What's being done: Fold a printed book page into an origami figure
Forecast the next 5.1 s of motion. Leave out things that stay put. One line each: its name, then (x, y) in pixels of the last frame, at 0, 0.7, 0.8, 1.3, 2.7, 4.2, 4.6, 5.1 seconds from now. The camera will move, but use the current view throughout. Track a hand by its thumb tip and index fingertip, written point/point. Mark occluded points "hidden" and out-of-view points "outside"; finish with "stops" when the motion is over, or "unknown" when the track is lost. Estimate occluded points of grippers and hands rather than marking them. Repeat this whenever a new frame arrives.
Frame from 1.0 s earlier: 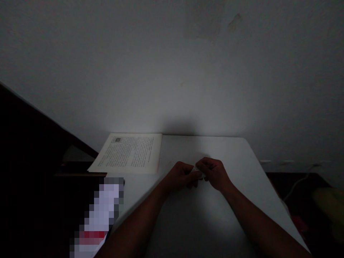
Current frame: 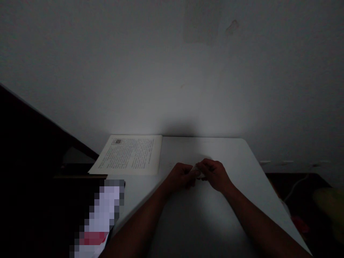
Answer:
folded printed book page (origami boat): (198, 173) (193, 170) (191, 173) (188, 177) (186, 173) (193, 162) (193, 169) (194, 171)
left hand: (200, 170)/(195, 182) (192, 160)/(187, 171) (190, 158)/(185, 171) (189, 156)/(181, 170) (184, 151)/(183, 167) (192, 164)/(191, 165) (195, 171)/(193, 172) (192, 166)/(191, 172)
right hand: (197, 166)/(199, 171) (196, 168)/(196, 173) (194, 171)/(194, 176) (189, 179)/(191, 188) (191, 172)/(195, 183) (198, 165)/(199, 168) (195, 176)/(192, 174) (198, 176)/(191, 171)

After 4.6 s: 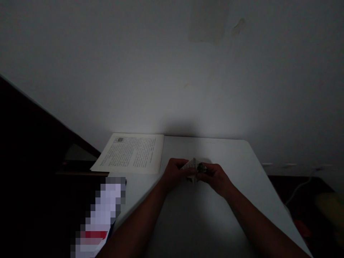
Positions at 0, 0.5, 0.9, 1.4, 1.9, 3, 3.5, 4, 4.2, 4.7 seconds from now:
left hand: (197, 171)/(195, 172) (195, 166)/(193, 173) (191, 161)/(187, 169) (192, 161)/(188, 169) (192, 159)/(191, 164) (191, 175)/(191, 163) (184, 166)/(186, 164) (186, 166)/(188, 163) (190, 169)/(191, 162) (190, 170)/(193, 158)
right hand: (197, 177)/(193, 174) (200, 177)/(193, 171) (200, 174)/(196, 171) (201, 169)/(198, 169) (200, 164)/(198, 166) (194, 175)/(194, 165) (198, 170)/(195, 162) (205, 165)/(196, 164) (199, 169)/(195, 164) (198, 171)/(193, 159)

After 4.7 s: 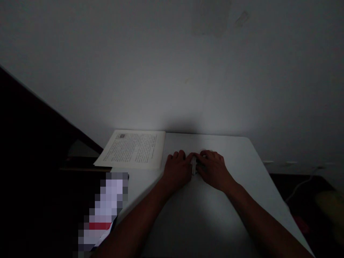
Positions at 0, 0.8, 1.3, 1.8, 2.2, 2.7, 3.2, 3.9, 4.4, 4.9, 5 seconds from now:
folded printed book page (origami boat): (194, 165) (193, 163) (194, 163) (193, 170) (194, 172) (196, 159) (212, 163) (209, 165) (197, 158) (198, 162) (198, 163)
left hand: (190, 166)/(194, 154) (191, 166)/(184, 158) (192, 162)/(190, 155) (192, 159)/(191, 162) (196, 162)/(193, 165) (185, 150)/(184, 156) (197, 169)/(193, 170) (206, 172)/(203, 171) (194, 158)/(192, 162) (196, 161)/(194, 164) (197, 161)/(194, 165)
right hand: (198, 166)/(194, 154) (198, 167)/(200, 158) (199, 163)/(199, 156) (199, 163)/(199, 165) (199, 163)/(199, 167) (212, 152)/(210, 152) (231, 150)/(225, 151) (215, 151)/(215, 151) (201, 161)/(200, 163) (201, 164)/(203, 168) (201, 164)/(203, 169)

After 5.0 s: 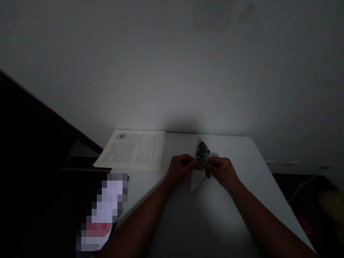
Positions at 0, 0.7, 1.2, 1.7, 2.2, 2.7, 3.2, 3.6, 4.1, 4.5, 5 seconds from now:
folded printed book page (origami boat): (200, 164) (194, 159) (191, 156) (197, 155) (193, 157) (196, 160) (199, 162) (198, 164) (196, 168) (194, 170) (193, 173)
left hand: (198, 162)/(196, 166) (192, 156)/(190, 162) (190, 153)/(188, 160) (198, 160)/(195, 161) (197, 161)/(197, 165) (194, 160)/(192, 170) (197, 160)/(191, 170) (198, 160)/(192, 169) (200, 162)/(197, 166) stops
right hand: (202, 165)/(205, 170) (199, 165)/(200, 171) (198, 167)/(200, 171) (201, 165)/(203, 169) (199, 167)/(202, 173) (202, 168)/(203, 170) (204, 164)/(204, 168) (203, 163)/(204, 168) (202, 163)/(202, 169) (200, 162)/(200, 167) (201, 162)/(200, 164)

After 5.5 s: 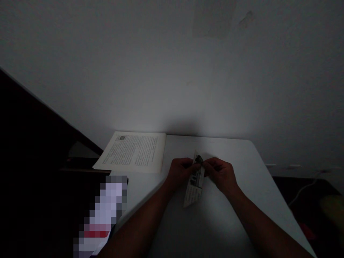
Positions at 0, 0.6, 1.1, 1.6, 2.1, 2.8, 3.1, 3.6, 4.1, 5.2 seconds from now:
folded printed book page (origami boat): (196, 179) (196, 186) (198, 190) (205, 180) (200, 162) (200, 173) (199, 177) (200, 185) (200, 187) (201, 169)
left hand: (201, 165)/(196, 171) (200, 164)/(193, 171) (186, 151)/(189, 151) (201, 173)/(208, 165) (202, 168)/(199, 172) (202, 167)/(193, 176) (201, 164)/(193, 175) (202, 166)/(197, 172) (198, 161)/(199, 160) (199, 162)/(199, 160)
right hand: (203, 164)/(204, 167) (200, 168)/(202, 171) (201, 168)/(203, 172) (208, 162)/(208, 165) (205, 166)/(204, 166) (203, 167)/(206, 169) (202, 167)/(205, 170) (203, 167)/(206, 174) (202, 168)/(206, 175) (206, 159)/(206, 152)

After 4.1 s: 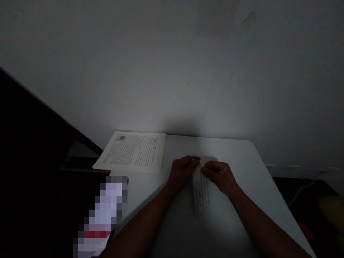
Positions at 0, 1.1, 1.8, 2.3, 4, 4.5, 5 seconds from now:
folded printed book page (origami boat): (200, 188) (201, 170) (202, 169) (204, 170) (196, 163) (197, 168) (197, 169)
left hand: (198, 162)/(200, 160) (200, 163)/(200, 160) (199, 167)/(200, 161) (196, 167)/(199, 170) (188, 153)/(201, 156) unknown
right hand: (202, 169)/(206, 175) (207, 159)/(206, 153) (203, 165)/(202, 158) (207, 163)/(206, 158) (209, 165)/(209, 160) (203, 172)/(200, 164) (199, 174)/(197, 162)

